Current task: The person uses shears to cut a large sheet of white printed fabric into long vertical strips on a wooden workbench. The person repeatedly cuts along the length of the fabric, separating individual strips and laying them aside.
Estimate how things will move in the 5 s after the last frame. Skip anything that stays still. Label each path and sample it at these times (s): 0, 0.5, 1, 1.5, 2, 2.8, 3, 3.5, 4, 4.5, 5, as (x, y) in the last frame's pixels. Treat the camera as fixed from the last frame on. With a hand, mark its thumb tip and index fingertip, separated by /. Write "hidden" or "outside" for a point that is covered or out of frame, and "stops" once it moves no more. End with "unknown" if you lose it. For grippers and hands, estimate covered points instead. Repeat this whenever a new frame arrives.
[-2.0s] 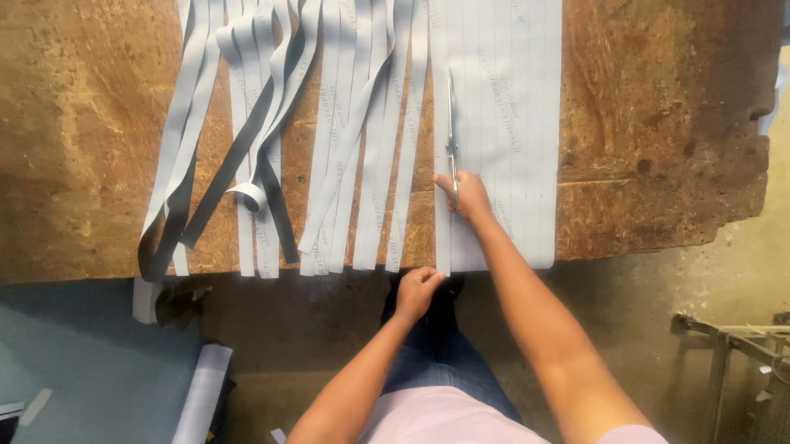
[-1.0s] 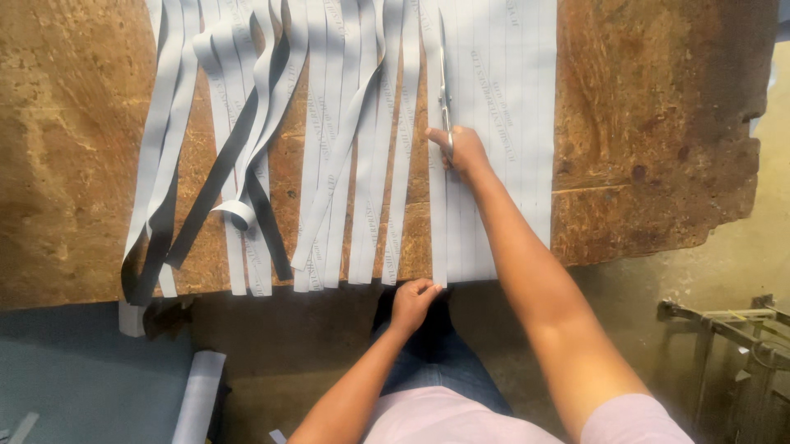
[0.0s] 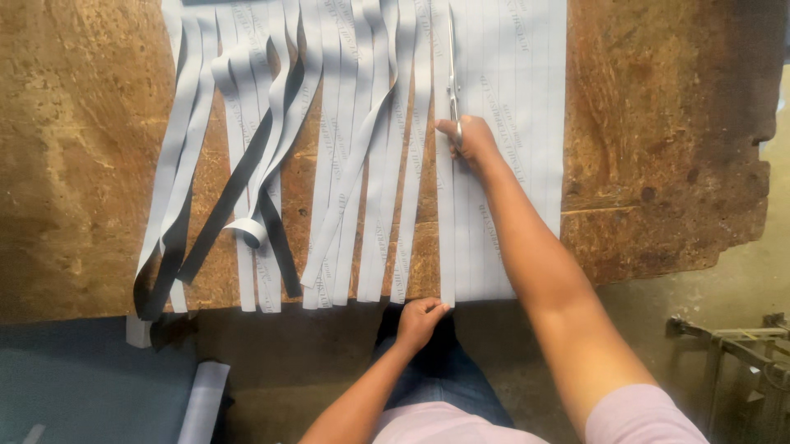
metal shears: (453, 89) (451, 72) (467, 221) (503, 380) (478, 339) (474, 335) (473, 337) (475, 311) (473, 306) (475, 286) (478, 264)
white printed fabric sheet: (510, 146) (510, 146) (510, 146) (510, 146) (499, 195) (509, 222) (511, 228) (529, 218) stops
white fabric strip: (444, 158) (442, 155) (434, 175) (434, 216) stops
left hand: (449, 305)/(449, 307) (447, 304)/(448, 306) (416, 305)/(418, 305) (467, 297)/(462, 292) (471, 291)/(468, 291) (468, 290)/(464, 291) (469, 291)/(465, 291) (468, 297)/(465, 294) stops
right hand: (436, 121)/(450, 137) (436, 107)/(446, 118) (456, 254)/(466, 269) (508, 422)/(509, 424) (471, 377)/(472, 376) (463, 365)/(471, 373) (460, 366)/(471, 376) (459, 342)/(471, 350) (458, 339)/(469, 348) (457, 316)/(468, 326) (461, 292)/(474, 304)

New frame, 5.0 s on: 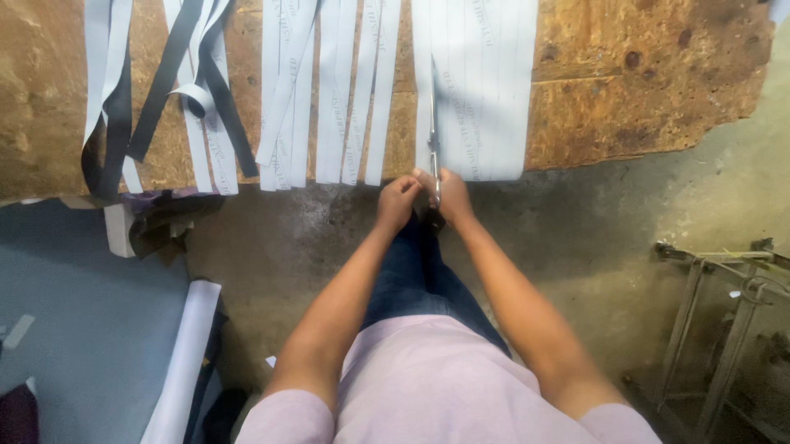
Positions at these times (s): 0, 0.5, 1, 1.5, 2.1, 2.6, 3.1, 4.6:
metal shears: (433, 142) (431, 132) (432, 111) (429, 79) (428, 43) (429, 20) (428, 6) outside
white fabric strip: (423, 79) (427, 61) (416, 37) (404, 23) outside outside outside outside
right hand: (414, 171)/(429, 187) (412, 163)/(424, 179) (415, 143)/(430, 161) (411, 111)/(428, 129) (406, 75)/(423, 95) (407, 53)/(425, 74) (411, 41)/(426, 63) outside

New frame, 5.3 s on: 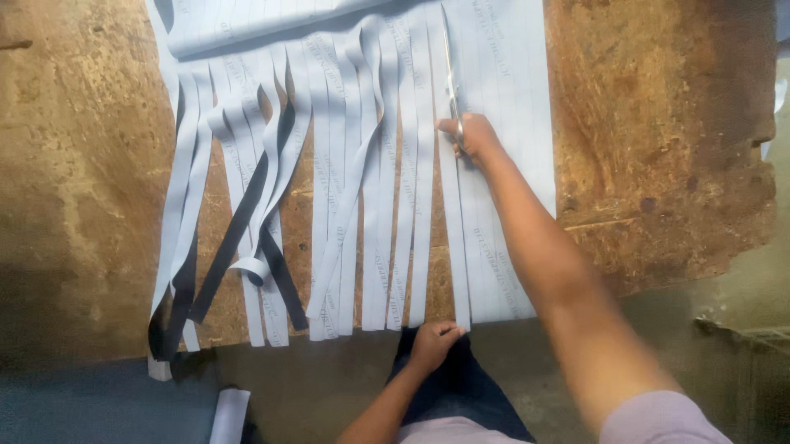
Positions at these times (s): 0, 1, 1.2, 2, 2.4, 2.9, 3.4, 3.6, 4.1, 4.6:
metal shears: (452, 90) (506, 330) (530, 394) (496, 355) (494, 353) (496, 354) (500, 361) (498, 347) (496, 332) (496, 313)
white printed fabric sheet: (509, 160) (509, 160) (509, 160) (517, 244) (528, 267) (549, 300) (568, 274) stops
white fabric strip: (449, 176) (419, 172) (427, 184) stops
white fabric strip: hidden hidden hidden hidden hidden (482, 257) (480, 255) (479, 251) (477, 244) (477, 227)
left hand: (463, 330)/(461, 337) (430, 338)/(423, 330) (465, 330)/(458, 324) (486, 315)/(483, 315) (491, 320)/(485, 321) (494, 324)/(488, 325) (489, 324)/(485, 326) stops
right hand: (435, 122)/(453, 128) (501, 367)/(506, 367) (538, 437)/(539, 437) (490, 392)/(491, 388) (485, 387)/(489, 384) (486, 385)/(493, 389) (488, 391)/(498, 400) (484, 377)/(496, 386) (483, 363)/(495, 371) (482, 342)/(493, 350)

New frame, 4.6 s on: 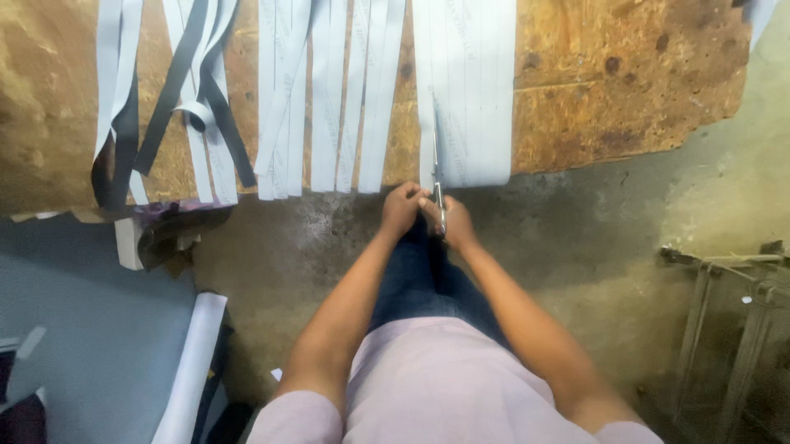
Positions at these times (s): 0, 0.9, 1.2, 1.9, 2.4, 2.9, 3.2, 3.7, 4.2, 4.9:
metal shears: (437, 173) (435, 142) (433, 125) (432, 86) (431, 73) (431, 41) (430, 18) (430, 4) outside outside
white fabric strip: (425, 84) (423, 69) (422, 67) (422, 36) (419, 25) (420, 25) (418, 18) (418, 14) (417, 9) (413, 5)
right hand: (420, 199)/(433, 213) (417, 170)/(431, 185) (416, 150)/(430, 168) (413, 115)/(427, 133) (411, 102)/(427, 121) (411, 74)/(428, 93) (408, 51)/(426, 70) (411, 41)/(427, 59) (411, 9)/(429, 32) outside

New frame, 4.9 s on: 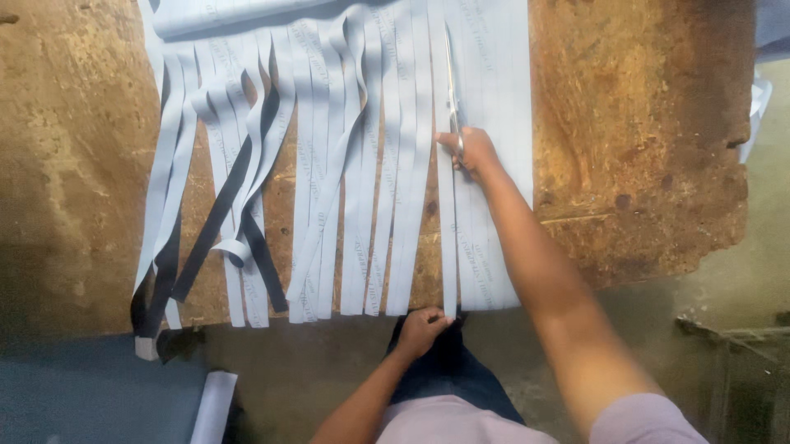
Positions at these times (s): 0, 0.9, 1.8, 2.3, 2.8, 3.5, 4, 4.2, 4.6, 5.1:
metal shears: (453, 105) (449, 71) (480, 260) (506, 377) (480, 342) (479, 343) (479, 346) (480, 348) (484, 322) (482, 313)
white printed fabric sheet: (497, 158) (497, 158) (497, 158) (497, 158) (479, 197) (483, 203) (485, 202) (486, 200) (496, 177) (496, 177)
white fabric strip: (444, 175) (444, 174) (432, 171) (424, 189) stops
white fabric strip: hidden hidden hidden hidden hidden hidden (472, 246) (471, 242) (472, 241) (469, 229)
left hand: (452, 316)/(448, 320) (449, 319)/(447, 323) (432, 312)/(430, 312) (471, 302)/(460, 294) (474, 308)/(473, 309) (476, 313)/(475, 315) (480, 315)/(476, 318) (475, 312)/(473, 313) stops
right hand: (436, 134)/(450, 145) (433, 103)/(448, 111) (470, 292)/(482, 305) (506, 412)/(509, 413) (474, 377)/(475, 373) (469, 376)/(473, 373) (467, 376)/(475, 382) (468, 377)/(477, 383) (466, 350)/(477, 356) (465, 342)/(478, 349)

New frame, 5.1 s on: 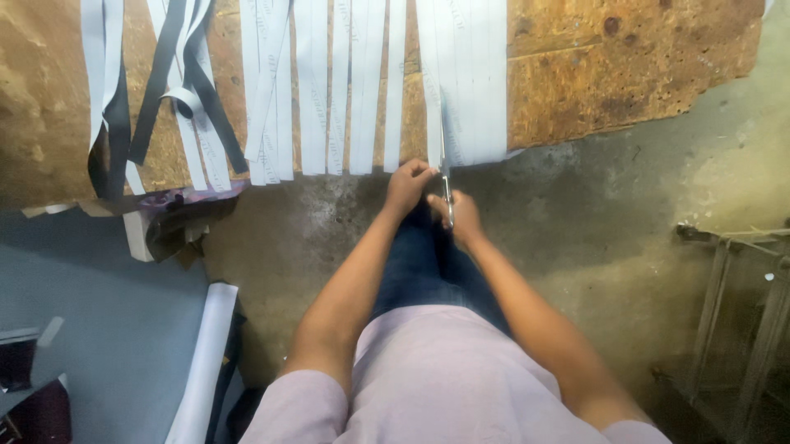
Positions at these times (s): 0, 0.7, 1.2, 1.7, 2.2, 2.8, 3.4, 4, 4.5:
metal shears: (444, 168) (441, 133) (440, 120) (437, 93) (434, 58) (432, 25) outside outside outside
white fabric strip: (430, 72) (428, 58) (428, 54) (427, 38) (425, 34) (426, 25) (424, 18) (422, 12) (421, 10)
right hand: (425, 196)/(441, 208) (426, 159)/(438, 174) (425, 150)/(438, 164) (420, 122)/(435, 138) (413, 89)/(431, 107) (410, 58)/(429, 77) (411, 31)/(430, 51) (409, 7)/(426, 28) (410, 3)/(427, 22)

